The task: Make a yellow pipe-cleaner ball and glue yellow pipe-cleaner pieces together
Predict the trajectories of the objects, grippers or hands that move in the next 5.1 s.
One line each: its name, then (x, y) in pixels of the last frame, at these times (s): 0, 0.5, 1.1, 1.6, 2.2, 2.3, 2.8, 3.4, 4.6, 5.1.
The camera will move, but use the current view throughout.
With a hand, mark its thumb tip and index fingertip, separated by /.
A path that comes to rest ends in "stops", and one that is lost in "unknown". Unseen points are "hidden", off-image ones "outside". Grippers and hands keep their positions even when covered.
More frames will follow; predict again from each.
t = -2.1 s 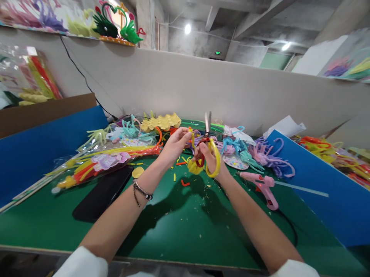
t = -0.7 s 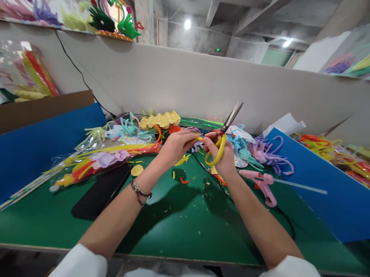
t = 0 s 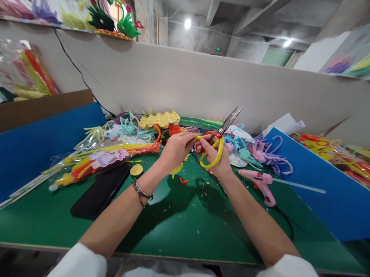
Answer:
yellow pipe-cleaner ball with stem: (176, 167) (179, 166) (177, 168) (188, 172) (167, 163) (167, 163) (167, 163) (165, 163) stops
scissors with yellow and red handles: (217, 140) (217, 139) (217, 141) (218, 141) (204, 151) stops
left hand: (196, 139)/(199, 141) (198, 140)/(201, 141) (199, 141)/(200, 146) (200, 140)/(203, 145) (189, 134)/(192, 136) (189, 134)/(191, 137) (190, 134)/(190, 138) (189, 135)/(189, 139) (188, 137)/(188, 143) (184, 135)/(185, 143)
right hand: (199, 139)/(199, 141) (202, 140)/(203, 143) (203, 140)/(204, 140) (203, 139)/(204, 144) (195, 150)/(205, 154) (194, 150)/(206, 154) (193, 151)/(206, 154) stops

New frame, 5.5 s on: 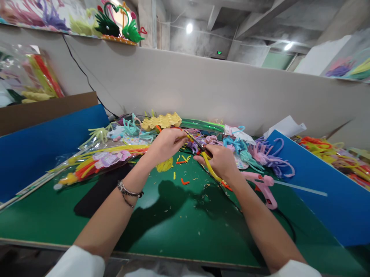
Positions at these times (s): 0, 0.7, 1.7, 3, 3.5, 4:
scissors with yellow and red handles: (204, 154) (204, 154) (211, 145) (210, 156) stops
left hand: (186, 138)/(179, 147) (185, 139)/(181, 148) (193, 146)/(192, 152) (191, 139)/(186, 145) (193, 140)/(188, 146) (194, 142)/(186, 149)
right hand: (191, 154)/(207, 159) (192, 155)/(207, 159) (195, 149)/(202, 149) (196, 160)/(212, 158) (198, 161)/(217, 161) (194, 165)/(212, 161)

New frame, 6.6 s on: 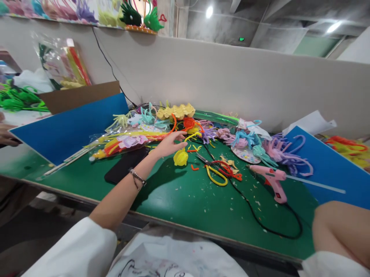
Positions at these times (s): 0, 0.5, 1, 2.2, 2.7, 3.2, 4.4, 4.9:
yellow pipe-cleaner ball with stem: (181, 158) (183, 156) (189, 155) (186, 169) (186, 170) (192, 169) (189, 159) (192, 161)
left hand: (186, 144)/(186, 134) (185, 165)/(186, 152) (196, 165)/(190, 146) unknown

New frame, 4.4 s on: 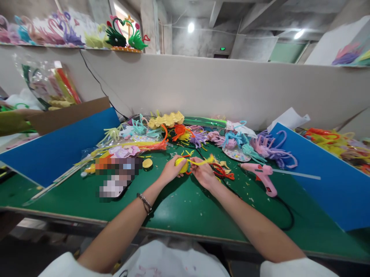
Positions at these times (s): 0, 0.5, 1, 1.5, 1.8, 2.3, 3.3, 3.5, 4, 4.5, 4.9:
yellow pipe-cleaner ball with stem: (182, 165) (185, 166) (181, 163) (176, 160) (174, 159) (171, 155) (171, 157) (173, 158) (191, 162) (190, 164) (188, 163)
left hand: (188, 161)/(185, 160) (189, 160)/(187, 162) (181, 153)/(180, 161) (174, 148)/(175, 158) (172, 148)/(174, 156) (169, 147)/(169, 151) (166, 147)/(174, 155) (167, 148)/(175, 153) (190, 162)/(189, 156) (185, 158)/(184, 160) (181, 150)/(183, 155)
right hand: (192, 159)/(190, 160) (193, 159)/(186, 162) (185, 167)/(176, 171) (182, 173)/(171, 175) (180, 176)/(172, 183) (182, 170)/(181, 187) (195, 159)/(182, 156) (193, 160)/(185, 157) (185, 168)/(188, 158) (185, 169)/(187, 161) (184, 170)/(185, 160)

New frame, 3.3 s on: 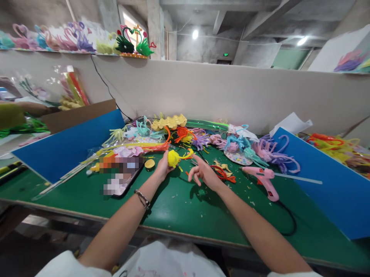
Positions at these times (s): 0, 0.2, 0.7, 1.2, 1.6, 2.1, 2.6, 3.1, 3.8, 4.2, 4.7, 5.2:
yellow pipe-cleaner ball with stem: (173, 158) (175, 159) (193, 163) (192, 164) (189, 164) (185, 149) (185, 148) (189, 149) stops
clear bag of yellow and orange pipe cleaners: (128, 152) (128, 152) (128, 152) (128, 152) (128, 152) (128, 152) (123, 151) (132, 139) (157, 127) (149, 134) (159, 137) (167, 133)
left hand: (169, 148)/(176, 156) (170, 149)/(177, 155) (192, 164)/(191, 158) (187, 159)/(186, 161) (183, 151)/(185, 156) (172, 153)/(172, 147) (147, 149)/(152, 141) (151, 139)/(158, 138) (169, 132)/(178, 133) (176, 140)/(185, 143) (176, 139)/(186, 138) (176, 134)/(184, 131)
right hand: (197, 160)/(184, 157) (194, 161)/(187, 158) (187, 169)/(189, 159) (186, 171)/(189, 162) (186, 171)/(187, 161) (182, 154)/(186, 149) (182, 152)/(185, 148) (183, 136)/(180, 137) (197, 133)/(187, 128) (190, 138)/(187, 137) (191, 139)/(188, 141) (194, 133)/(191, 138)

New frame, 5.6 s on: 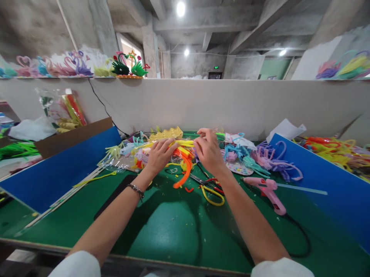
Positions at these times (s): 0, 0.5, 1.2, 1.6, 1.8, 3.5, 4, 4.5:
clear bag of yellow and orange pipe cleaners: (160, 152) (162, 152) (165, 149) (166, 149) (166, 149) (182, 145) (178, 147) (176, 140)
left hand: (170, 148)/(178, 145) (171, 147)/(177, 144) (178, 147)/(182, 144) (176, 146)/(183, 143) (177, 146)/(183, 143) (189, 142)/(195, 138) (188, 140)/(193, 134) (181, 139)/(188, 134)
right hand: (195, 143)/(193, 148) (190, 158)/(187, 145) (204, 147)/(196, 144) (195, 146)/(189, 141) (194, 146)/(190, 140) unknown

